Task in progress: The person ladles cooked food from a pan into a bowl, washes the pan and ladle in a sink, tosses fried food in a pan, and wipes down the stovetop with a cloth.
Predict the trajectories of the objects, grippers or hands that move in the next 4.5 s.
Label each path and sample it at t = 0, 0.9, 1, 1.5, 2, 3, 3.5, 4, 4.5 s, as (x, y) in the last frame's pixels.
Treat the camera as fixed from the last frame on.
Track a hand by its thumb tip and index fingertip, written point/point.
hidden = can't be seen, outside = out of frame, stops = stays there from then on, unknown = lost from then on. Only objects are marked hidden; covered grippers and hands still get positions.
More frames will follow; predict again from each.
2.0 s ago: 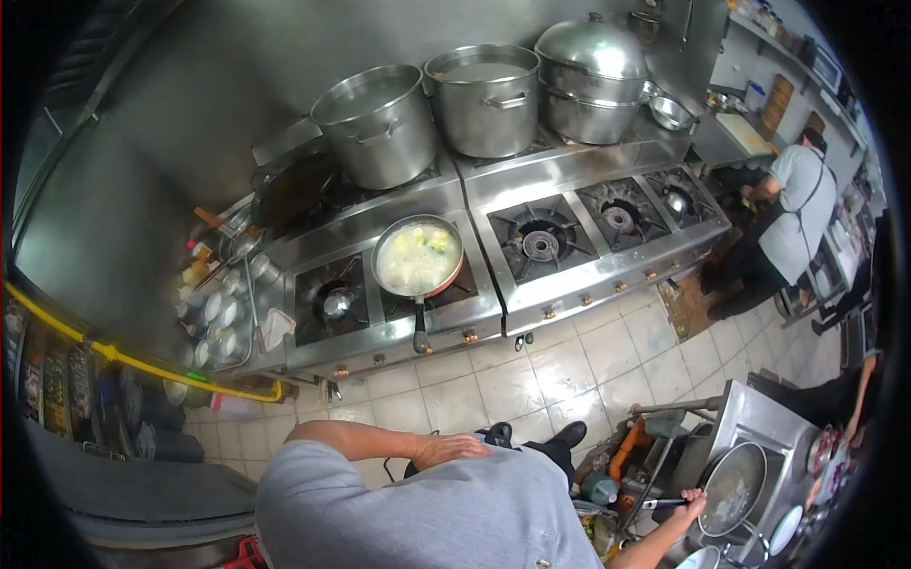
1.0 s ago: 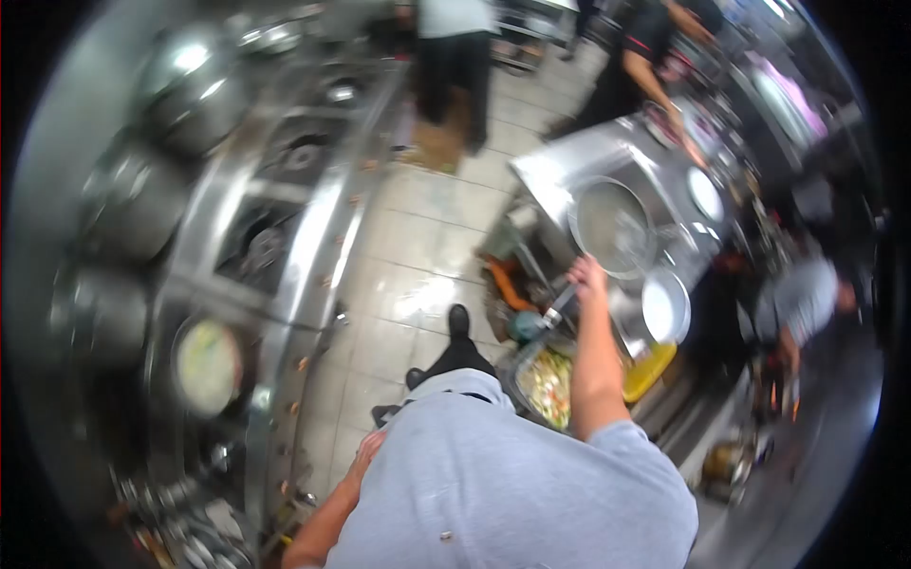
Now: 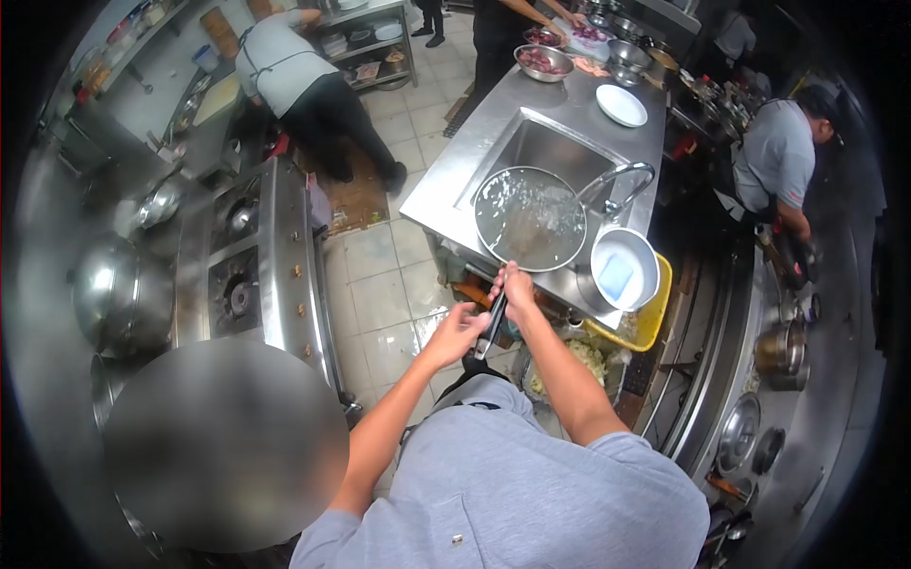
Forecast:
dark frying pan with brassy underside: (530, 220) (494, 210) (473, 209) (277, 288) (130, 452) (114, 526) (112, 523) (103, 519) (92, 510)
left hand: (485, 319)/(472, 307) (478, 319)/(467, 321) (464, 326)/(455, 327) (336, 410)/(333, 409) (190, 519)/(192, 514) (139, 544)/(143, 546) (133, 536)/(138, 540) (124, 528)/(128, 530) (113, 516)/(118, 519)
right hand: (512, 259)/(501, 271) (515, 259)/(508, 254) (500, 258)/(492, 252) (335, 311)/(327, 301) (162, 435)/(163, 439) (117, 500)/(124, 502) (109, 498)/(115, 496) (99, 494)/(102, 489) (86, 487)/(90, 481)

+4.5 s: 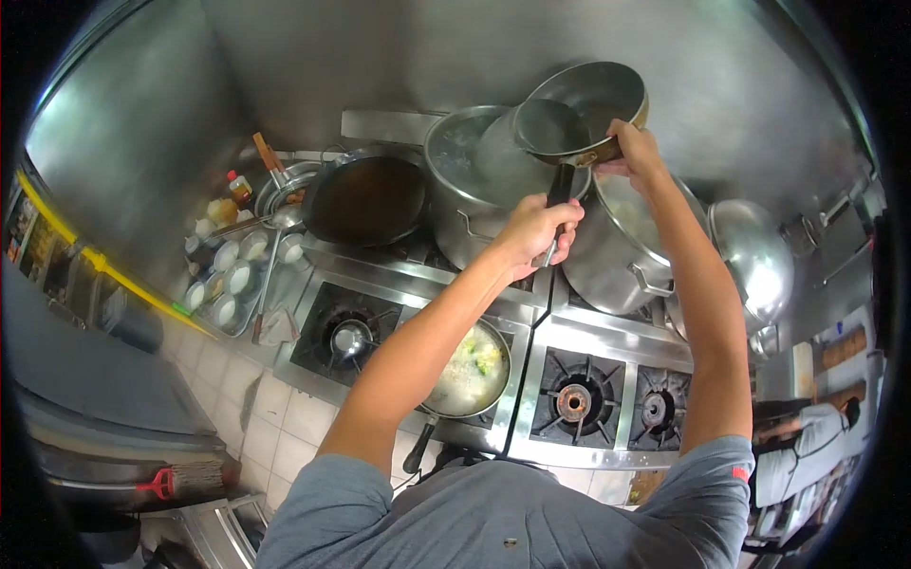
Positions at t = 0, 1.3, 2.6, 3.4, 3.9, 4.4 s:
dark frying pan with brassy underside: (581, 114) (701, 197) (751, 208) (577, 555) (576, 506) hidden
left hand: (583, 211)/(574, 220) (687, 273)/(677, 276) (730, 320)/(721, 312) (470, 545)/(476, 530) (431, 529)/(426, 520) (400, 553)/(391, 550)
right hand: (610, 125)/(608, 135) (709, 202)/(703, 204) (629, 523)/(625, 516) (556, 554)/(556, 555) (544, 544)/(544, 545) (530, 468)/(531, 468)

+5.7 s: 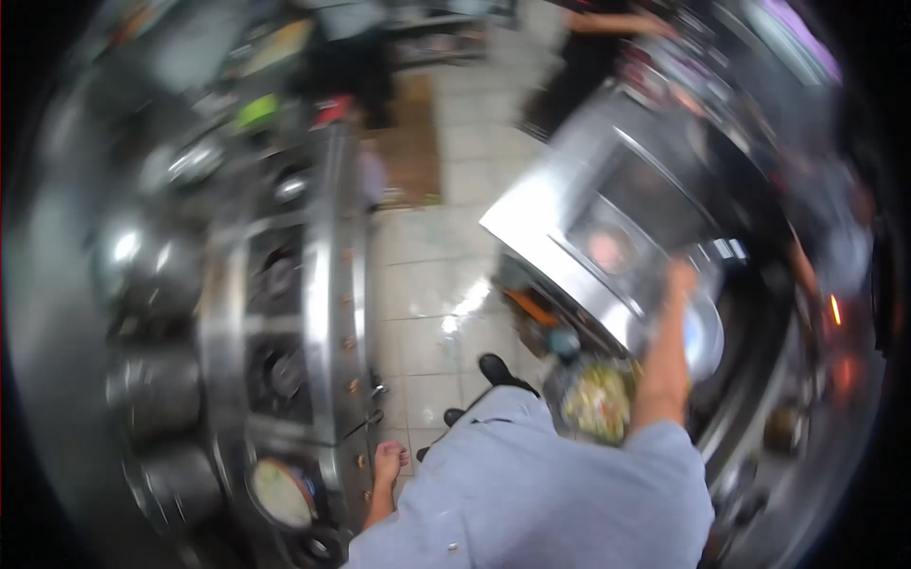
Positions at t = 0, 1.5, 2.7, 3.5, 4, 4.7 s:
long steel ladle: outside outside outside (286, 568) (307, 567) (285, 539)
left hand: (398, 445)/(397, 443) (443, 544)/(444, 544) outside outside outside (327, 519)/(332, 515)
right hand: (666, 257)/(670, 265) (476, 322)/(479, 315) outside outside/(331, 568) (326, 564)/(334, 563) (323, 542)/(314, 532)

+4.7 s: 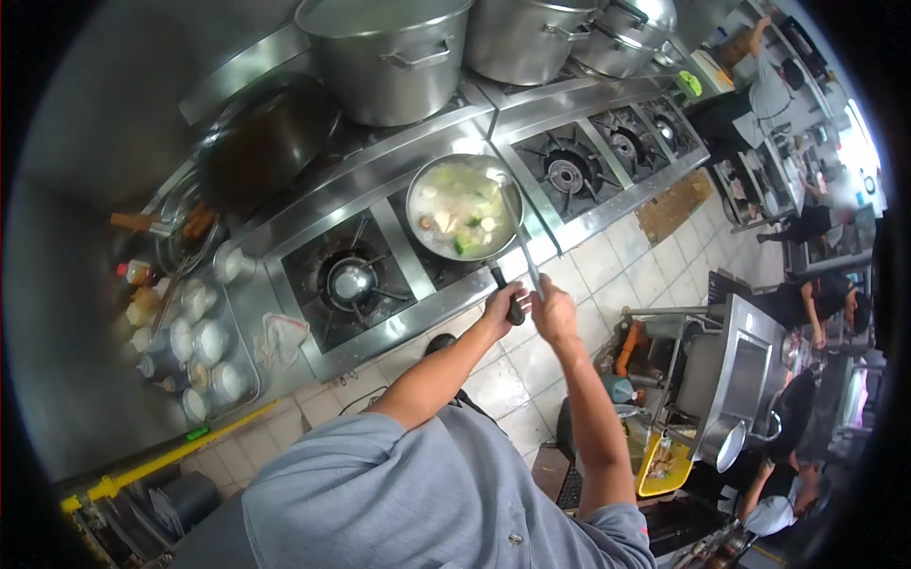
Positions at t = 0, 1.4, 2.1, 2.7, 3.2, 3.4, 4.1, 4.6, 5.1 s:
silver frying pan with red underside: (463, 208) (640, 209) (735, 198) (759, 200) (773, 188) (779, 188) (788, 190) (794, 177) (798, 165)
long steel ladle: (522, 245) (713, 260) (777, 211) (803, 210) (808, 198) (810, 200) (823, 197) (824, 182) (824, 177)
left hand: (518, 283)/(521, 285) (641, 290)/(635, 288) (729, 220)/(726, 219) (760, 208)/(758, 206) (773, 188)/(771, 187) (778, 188)/(777, 186) (791, 197)/(789, 196) (801, 190)/(799, 189) (810, 188)/(808, 188)
right hand: (536, 295)/(540, 278) (685, 306)/(686, 296) (757, 254)/(754, 254) (785, 234)/(783, 236) (795, 219)/(794, 224) (799, 221)/(799, 223) (815, 217)/(812, 216) (820, 202)/(817, 201) (826, 190)/(824, 192)

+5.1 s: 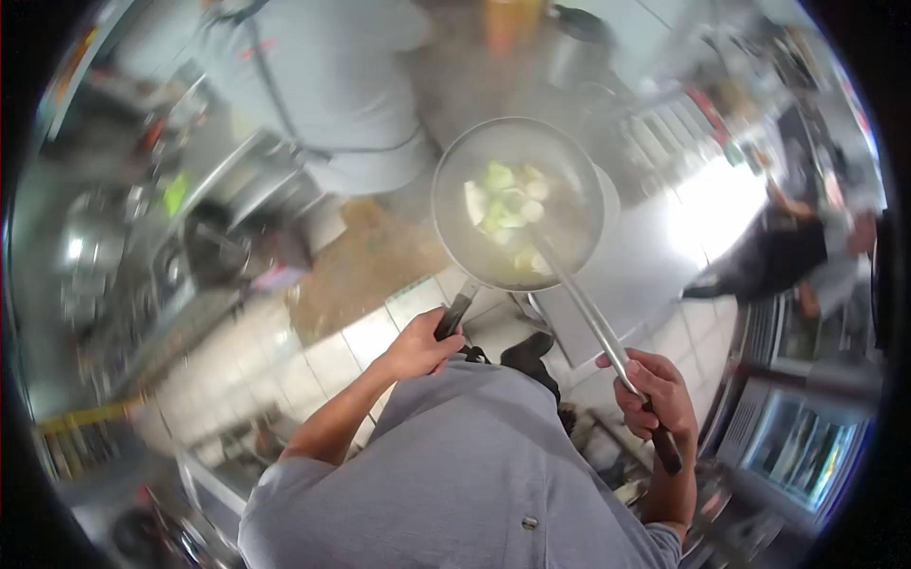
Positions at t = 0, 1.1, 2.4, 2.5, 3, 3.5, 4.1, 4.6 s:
silver frying pan with red underside: (517, 205) (532, 270) (465, 297) (457, 296) (435, 302) (483, 286) (493, 249) (474, 248)
long steel ladle: (574, 292) (711, 270) (592, 295) (585, 306) (536, 379) (559, 360) (666, 282) (645, 257)
left hand: (465, 338)/(455, 337) (564, 392)/(557, 396) (506, 415)/(499, 418) (501, 412)/(494, 415) (487, 415)/(480, 417) (524, 411)/(517, 411) (518, 379)/(511, 382) (506, 379)/(497, 381)
right hand: (631, 359)/(605, 365) (753, 296)/(730, 305) (636, 327)/(629, 307) (635, 346)/(624, 335) (601, 393)/(582, 401) (621, 379)/(598, 388) (704, 325)/(682, 325) (671, 331)/(673, 308)

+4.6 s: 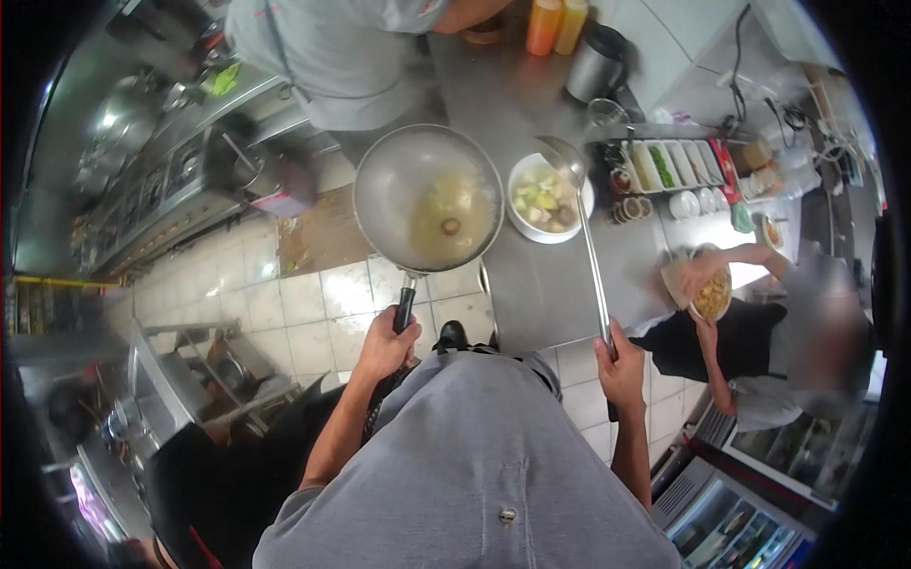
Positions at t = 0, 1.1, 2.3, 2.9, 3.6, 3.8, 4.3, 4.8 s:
silver frying pan with red underside: (428, 198) (402, 224) (430, 184) (415, 197) (421, 238) (410, 238) (327, 243) (218, 275)
long steel ladle: (592, 259) (443, 304) (603, 267) (522, 277) (570, 289) (599, 266) (569, 254) (297, 258)
left hand: (419, 326)/(411, 326) (402, 346)/(394, 346) (423, 317)/(416, 318) (423, 329)/(416, 331) (450, 354)/(448, 356) (440, 352)/(436, 355) (352, 347)/(349, 349) (258, 344)/(258, 347)
right hand: (599, 341)/(610, 320) (496, 338)/(477, 345) (605, 336)/(610, 322) (557, 335)/(552, 328) (628, 348)/(606, 341) (635, 334)/(618, 323) (557, 338)/(565, 333) (352, 298)/(354, 293)

